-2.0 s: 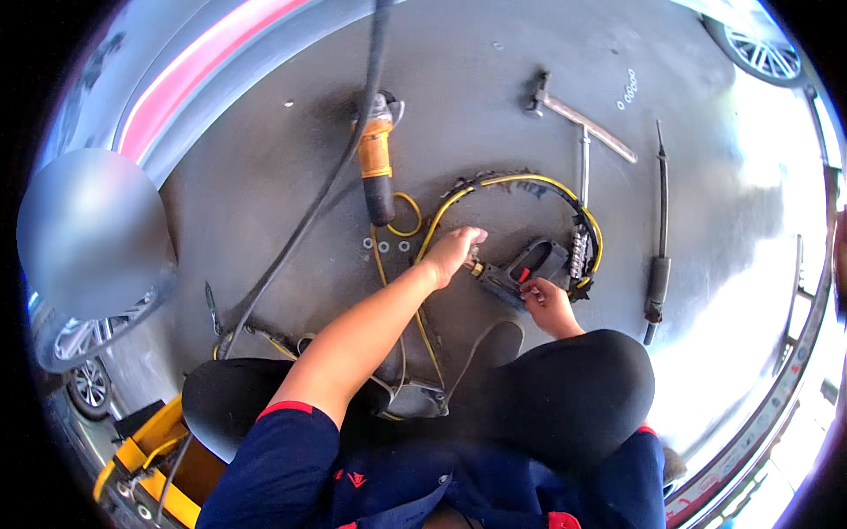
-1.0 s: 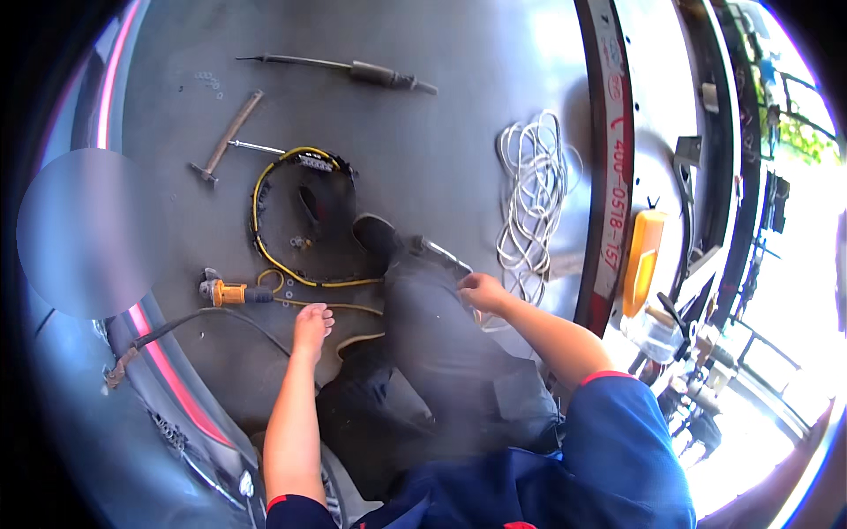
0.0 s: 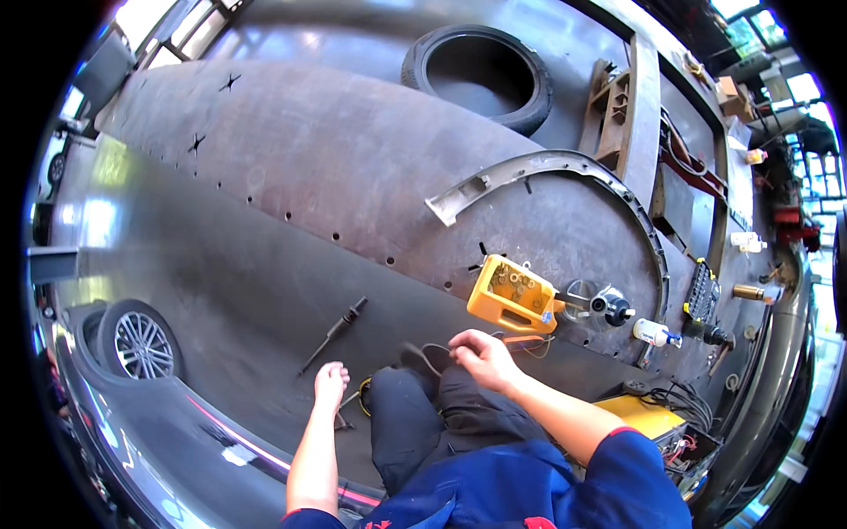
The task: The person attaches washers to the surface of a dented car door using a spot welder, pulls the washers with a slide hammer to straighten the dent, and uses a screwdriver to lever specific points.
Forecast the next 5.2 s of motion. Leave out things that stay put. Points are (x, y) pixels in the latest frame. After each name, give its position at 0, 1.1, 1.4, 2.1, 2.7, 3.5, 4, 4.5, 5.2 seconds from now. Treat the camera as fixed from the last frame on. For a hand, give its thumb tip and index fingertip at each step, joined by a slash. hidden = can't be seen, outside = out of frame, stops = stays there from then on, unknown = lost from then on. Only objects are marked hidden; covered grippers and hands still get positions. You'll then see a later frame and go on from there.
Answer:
teal-handled screwdriver: hidden (503, 111) hidden hidden (458, 163) (439, 262) (378, 389) (413, 485) (451, 525)
left hand: (336, 368)/(343, 365) (391, 80)/(386, 84) (391, 84)/(390, 85) (394, 83)/(391, 85) (393, 85)/(393, 85) (390, 74)/(388, 73) (405, 382)/(408, 388) (438, 495)/(440, 490) (488, 511)/(488, 504)
right hand: (456, 351)/(451, 347) (515, 123)/(514, 126) (511, 171)/(509, 175) (495, 188)/(493, 182) (470, 172)/(467, 170) (437, 276)/(440, 276) (379, 399)/(376, 394) (402, 479)/(410, 481) (449, 522)/(450, 517)

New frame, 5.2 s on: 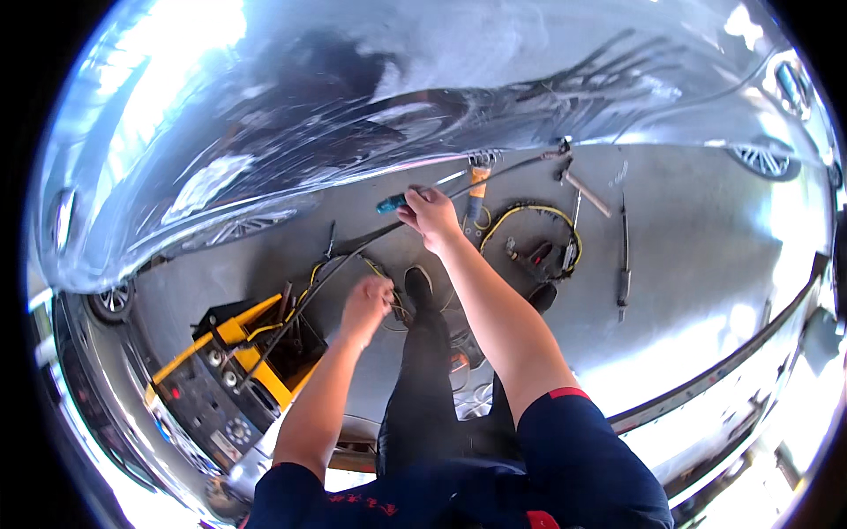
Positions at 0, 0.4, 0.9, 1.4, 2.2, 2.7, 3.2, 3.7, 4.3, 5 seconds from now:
teal-handled screwdriver: (408, 197) (404, 177) (453, 159) stops
steel slide hammer: (626, 254) (626, 254) (626, 254) (626, 254) (632, 249) (607, 267) (591, 281) (495, 257) (492, 247) (489, 252)
left hand: (386, 281)/(394, 287) (379, 188)/(386, 194) (414, 166)/(420, 173) (400, 162)/(412, 172) (488, 371)/(486, 375) (484, 354)/(485, 356) (496, 360)/(487, 346) (504, 357)/(494, 346) (520, 363)/(510, 352) (515, 376)/(508, 376)
right hand: (410, 194)/(409, 196) (406, 171)/(405, 171) (445, 168)/(441, 168) (503, 260)/(499, 258) (609, 269)/(623, 261) (594, 293)/(598, 288) (545, 303)/(552, 305) (481, 292)/(487, 296) (478, 268)/(488, 283) (478, 319)/(485, 320)

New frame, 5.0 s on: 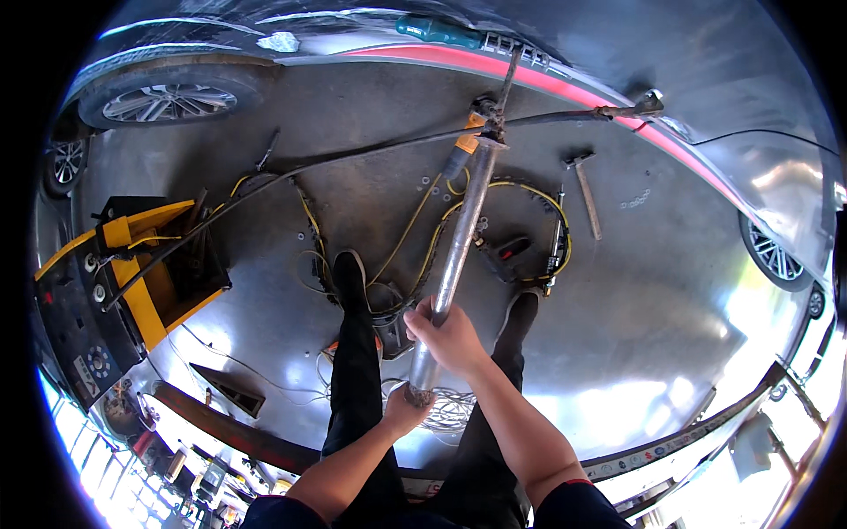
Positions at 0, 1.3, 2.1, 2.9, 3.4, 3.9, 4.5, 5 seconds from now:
steel slide hammer: (466, 225) (476, 221) (472, 238) (470, 233) (462, 234) (456, 242) (449, 237) (446, 232)
left hand: (437, 401)/(427, 397) (441, 403)/(436, 398) (434, 399)/(426, 395) (439, 406)/(432, 400) (435, 409)/(428, 400) (428, 408)/(420, 402) (422, 404)/(414, 399) (420, 403)/(412, 397)
right hand: (410, 320)/(419, 325) (441, 226)/(441, 207) (416, 322)/(416, 318) (425, 273)/(428, 258) (415, 279)/(416, 256) (406, 324)/(403, 312) (402, 328)/(400, 324) (400, 310)/(398, 292)

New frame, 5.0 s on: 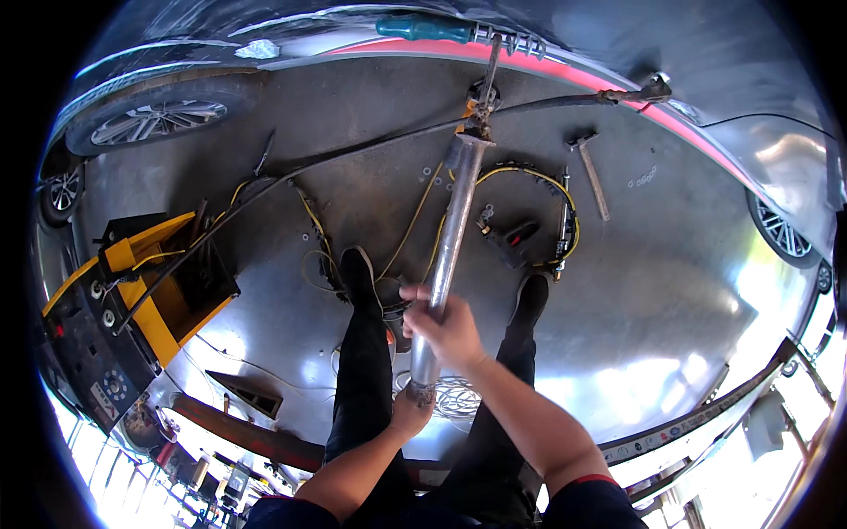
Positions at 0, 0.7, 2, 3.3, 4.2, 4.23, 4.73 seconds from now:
steel slide hammer: (454, 225) (442, 231) (441, 198) (437, 169) (454, 179) (456, 178) (462, 188)
wooden-handled hammer: (592, 173) (592, 173) (592, 173) (592, 173) (622, 186) (629, 196) (580, 47)
left hand: (437, 396)/(428, 389) (431, 394)/(421, 387) (436, 291)/(434, 296) (446, 264)/(442, 269) (455, 268)/(449, 271) (456, 268)/(451, 271) (456, 267)/(450, 263)
right hand: (411, 310)/(408, 291) (405, 323)/(404, 319) (476, 285)/(482, 261) (573, 291)/(574, 288) (592, 217)/(593, 217) (595, 221)/(596, 218) (555, 97)/(576, 93)

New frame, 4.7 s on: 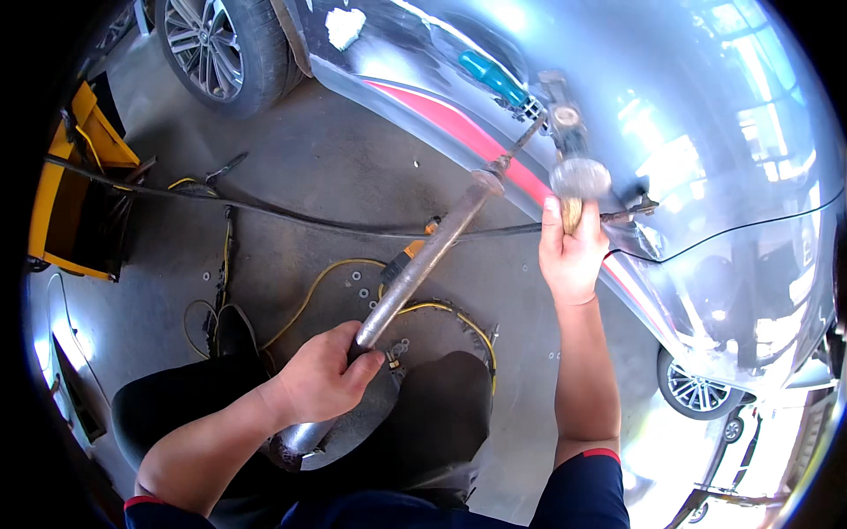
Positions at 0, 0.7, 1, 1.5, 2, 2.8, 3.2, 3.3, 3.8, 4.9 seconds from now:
steel slide hammer: (421, 267) (413, 264) (412, 253) (408, 251) (407, 252) (402, 249) (387, 242) (385, 241) (388, 244) (359, 254)
wooden-handled hammer: (572, 179) (537, 168) (543, 175) (576, 199) (574, 209) (572, 216) (555, 279) (524, 324) (490, 364) (537, 369)
left hand: (378, 359)/(368, 355) (371, 353)/(362, 356) (367, 352)/(359, 356) (365, 355)/(357, 357) (364, 357)/(356, 360) (362, 355)/(355, 358) (359, 354)/(349, 358) (356, 352)/(348, 358) (355, 371)/(347, 370) outside/(243, 492)
right hand: (549, 202)/(567, 205) (533, 198)/(550, 196) (535, 204)/(552, 204) (548, 217)/(563, 218) (548, 224)/(555, 227) (547, 231)/(553, 229) (529, 285)/(540, 282) (508, 331)/(515, 328) (478, 378)/(490, 379) (276, 429)/(290, 420)

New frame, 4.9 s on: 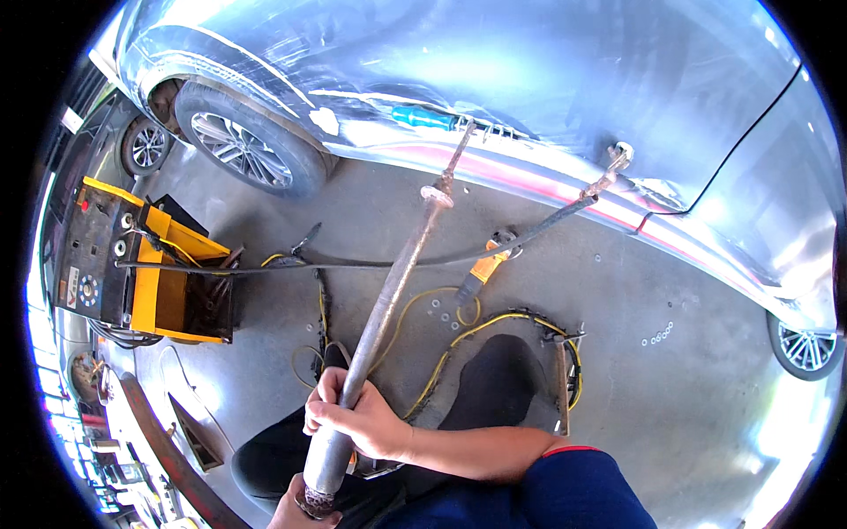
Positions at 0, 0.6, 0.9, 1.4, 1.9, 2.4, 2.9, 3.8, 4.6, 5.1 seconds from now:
steel slide hammer: (393, 284) (324, 341) (394, 330) (530, 325) (437, 307) (408, 285) (429, 294) (423, 298) stops
left hand: (341, 520)/(321, 479) outside/(289, 524) (309, 524)/(288, 486) (367, 453)/(363, 404) (339, 511)/(314, 470) outside/(358, 498) outside/(347, 506) outside/(313, 514) (331, 523)/(323, 500) outside/(320, 507)
right hand: (315, 403)/(330, 402) (267, 458)/(268, 453) (279, 468)/(272, 462) (428, 353)/(418, 354) (340, 390)/(342, 407) (360, 394)/(360, 401) (365, 401)/(364, 402) (414, 273)/(371, 249) (330, 424)/(334, 416) (375, 366)/(330, 322)

